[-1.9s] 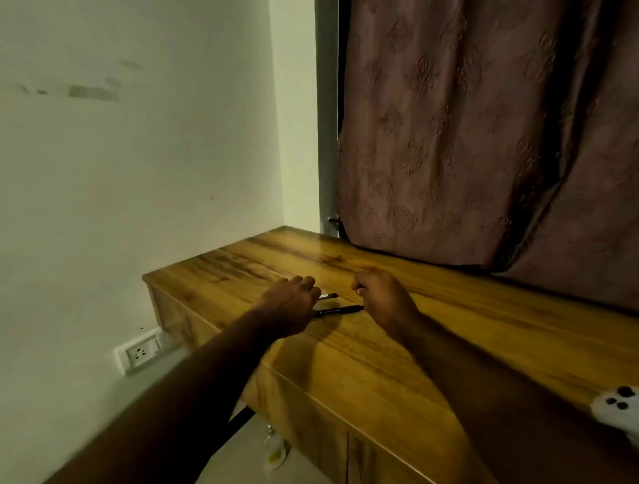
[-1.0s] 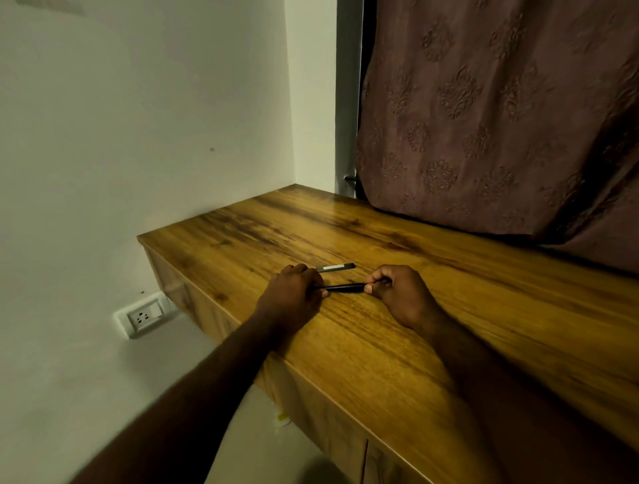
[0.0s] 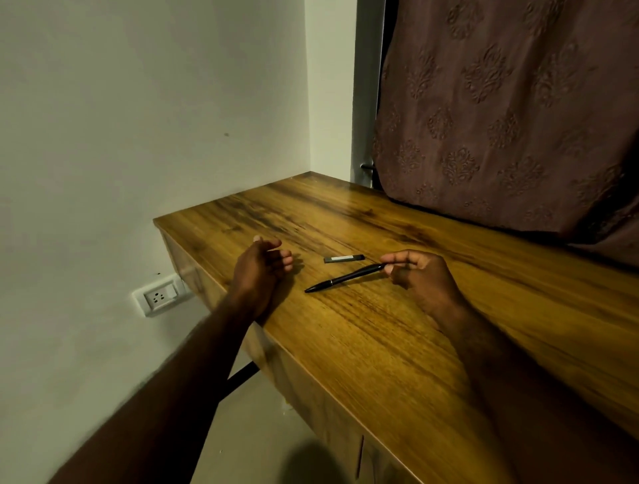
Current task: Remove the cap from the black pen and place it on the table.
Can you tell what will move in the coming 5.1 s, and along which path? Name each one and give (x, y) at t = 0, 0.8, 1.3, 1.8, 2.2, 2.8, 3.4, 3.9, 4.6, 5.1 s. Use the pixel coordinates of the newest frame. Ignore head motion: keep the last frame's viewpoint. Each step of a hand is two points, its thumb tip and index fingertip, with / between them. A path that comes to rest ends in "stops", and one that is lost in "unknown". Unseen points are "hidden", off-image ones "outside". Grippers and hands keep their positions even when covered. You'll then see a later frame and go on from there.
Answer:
black pen: (345, 277) (356, 269) (360, 265) (363, 264) (361, 262) (362, 266) (364, 272) stops
small tapered black pen cap: (384, 265) hidden hidden hidden hidden (433, 253) (415, 275) (415, 271) hidden hidden
left hand: (261, 239)/(282, 245) (332, 273)/(331, 268) (349, 270)/(355, 268) (361, 264)/(367, 260) (352, 273)/(350, 272) (355, 268)/(357, 261) (362, 270)/(357, 282) (362, 270)/(357, 280) (364, 269)/(365, 259) (366, 269)/(367, 268)
right hand: (387, 268)/(381, 258) (391, 251)/(386, 262) (392, 251)/(388, 261) (395, 257)/(389, 256) (396, 256)/(390, 255) (439, 253)/(433, 249) (418, 272)/(412, 267) (423, 270)/(413, 262) (404, 261)/(403, 265) (405, 269)/(401, 270)

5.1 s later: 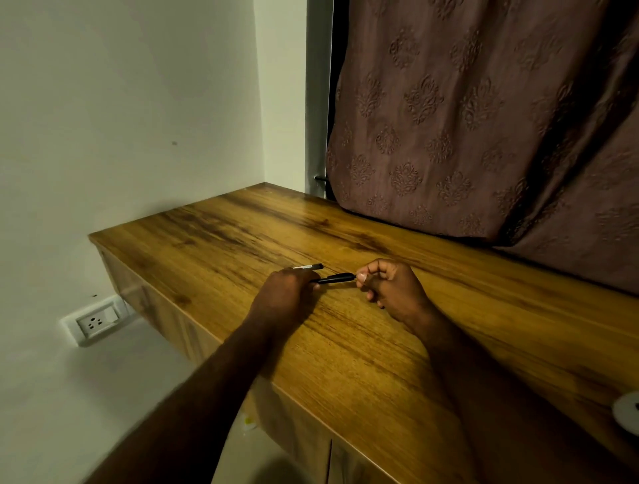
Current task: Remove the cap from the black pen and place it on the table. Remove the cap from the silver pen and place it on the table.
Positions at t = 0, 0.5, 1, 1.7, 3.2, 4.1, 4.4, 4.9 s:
black pen: (329, 279) (326, 284) (328, 290) (330, 291) (341, 304) stops
short silver pen: (306, 267) (306, 267) (306, 267) (306, 267) (312, 275) (318, 290) (310, 282) (316, 289)
small square black cap of the silver pen: (318, 266) (318, 266) (318, 266) (318, 266) (325, 265) (334, 289) (340, 300) (349, 320)
tiny pale pen insert: (357, 276) (364, 282) (371, 288) (370, 287) hidden hidden hidden hidden
left hand: (326, 278)/(327, 277) (317, 287)/(317, 287) (314, 291)/(324, 281) (313, 289)/(316, 280) (312, 277)/(319, 273) (331, 293)/(321, 289) (319, 284)/(317, 279) (325, 290)/(326, 287)
right hand: (361, 276)/(358, 276) (380, 276)/(378, 275) (367, 287)/(369, 289) (388, 266)/(386, 265) (344, 257)/(336, 268) (346, 277)/(344, 286) (354, 304)/(353, 302) (349, 325)/(344, 316)

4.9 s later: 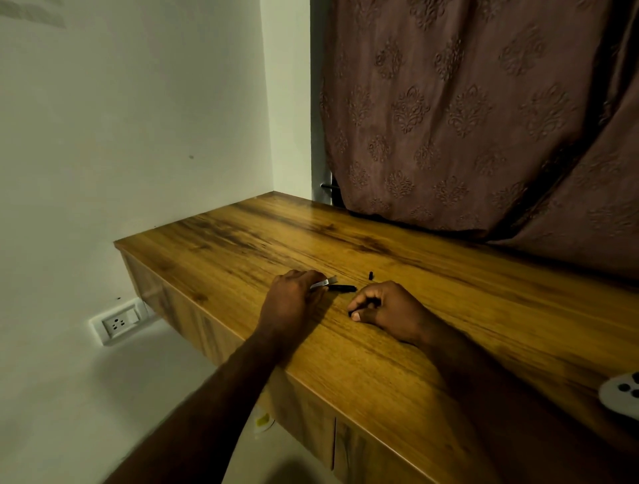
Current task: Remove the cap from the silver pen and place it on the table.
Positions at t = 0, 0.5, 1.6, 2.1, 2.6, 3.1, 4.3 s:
short silver pen: (321, 284) (336, 290) (350, 289) (353, 286) (355, 288) (348, 283) (343, 280)
left hand: (329, 285)/(330, 283) (343, 296)/(342, 288) (353, 299)/(348, 292) (356, 297)/(350, 285) (357, 296)/(350, 288) (351, 296)/(347, 284) (346, 286)/(345, 280)
right hand: (352, 319)/(347, 311) (359, 280)/(354, 298) (360, 284)/(359, 297) (363, 284)/(358, 295) (361, 282)/(357, 296) (362, 284)/(355, 287) (370, 274)/(366, 276)

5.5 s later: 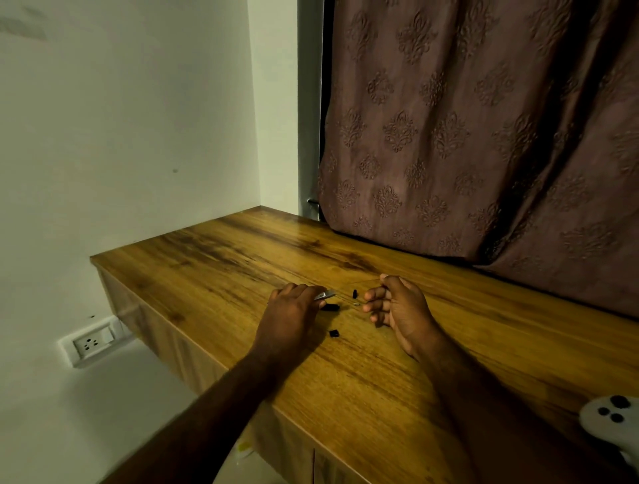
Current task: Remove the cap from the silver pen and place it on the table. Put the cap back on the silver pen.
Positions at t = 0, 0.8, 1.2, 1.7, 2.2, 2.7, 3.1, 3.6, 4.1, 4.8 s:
short silver pen: (321, 296) (314, 291) (313, 292) (313, 293) (312, 293) (312, 293) (306, 295) (305, 291) (308, 282) (321, 285)
small square black cap of the silver pen: (334, 333) (334, 333) (334, 333) (334, 333) (334, 333) (334, 333) (334, 333) (334, 333) (336, 311) (340, 279)
left hand: (321, 300)/(327, 291) (322, 294)/(318, 288) (319, 295)/(316, 288) (319, 294)/(317, 290) (319, 295)/(316, 291) (320, 295)/(316, 290) (319, 301)/(316, 293) (302, 298)/(308, 286) (300, 289)/(306, 277) (302, 294)/(314, 278)
right hand: (380, 276)/(375, 280) (393, 280)/(390, 282) (373, 288)/(372, 291) (361, 307)/(363, 314) (359, 306)/(362, 313) (370, 293)/(369, 308) (340, 318)/(345, 327) (332, 334)/(327, 330) (336, 291)/(334, 293) (345, 280)/(346, 273)

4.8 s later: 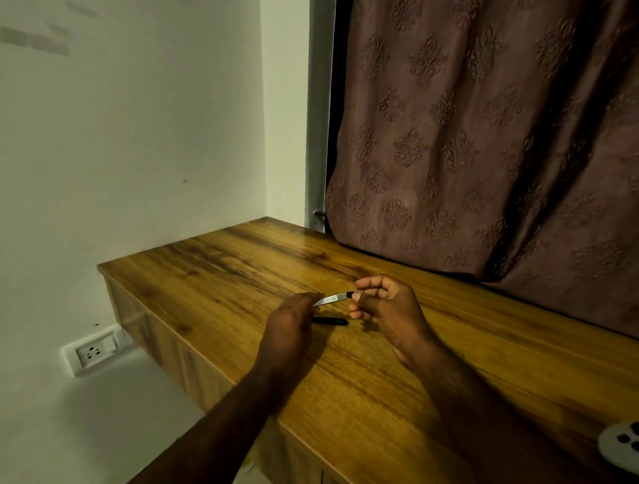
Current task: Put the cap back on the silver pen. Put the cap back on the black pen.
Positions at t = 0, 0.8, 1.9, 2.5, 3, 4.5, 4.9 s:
black pen: (326, 320) (326, 320) (326, 320) (326, 320) (322, 321) (330, 321) (328, 305)
short silver pen: (330, 299) (329, 308) (289, 302) (288, 301) (288, 301) (288, 301) hidden
small square black cap of the silver pen: (350, 294) (344, 308) (304, 300) (305, 299) hidden hidden hidden
left hand: (310, 308)/(323, 292) (324, 313)/(327, 302) (281, 309)/(277, 306) (263, 290)/(263, 301) (327, 326)/(322, 307) (326, 320)/(324, 313) (329, 310)/(320, 305)
right hand: (355, 295)/(356, 288) (351, 306)/(357, 297) (328, 314)/(326, 313) (329, 316)/(327, 317) (403, 289)/(402, 303) (388, 300)/(387, 308) (374, 300)/(370, 300)

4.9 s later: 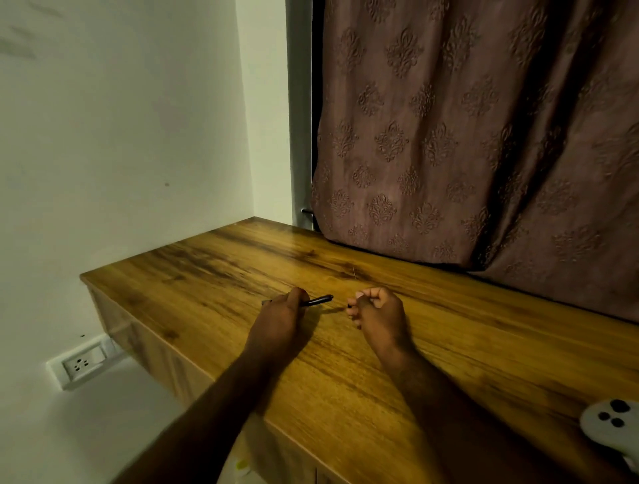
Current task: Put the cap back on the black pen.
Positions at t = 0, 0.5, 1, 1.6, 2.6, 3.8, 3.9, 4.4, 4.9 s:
black pen: (310, 302) (303, 290) (305, 292) (309, 295) (309, 296) (308, 293) (308, 294) (308, 294) (315, 301)
left hand: (317, 308)/(308, 303) (301, 297)/(303, 281) (313, 300)/(308, 286) (310, 302)/(311, 287) (311, 302)/(313, 288) (310, 299)/(310, 284) (311, 302)/(310, 285) (309, 303)/(310, 286) (315, 304)/(318, 290)
right hand: (361, 295)/(358, 295) (360, 288)/(353, 285) (336, 280)/(335, 277) (334, 278)/(331, 277) (333, 285)/(330, 283) (345, 289)/(347, 253) (342, 290)/(341, 257) (341, 288)/(336, 268) (359, 310)/(356, 311)

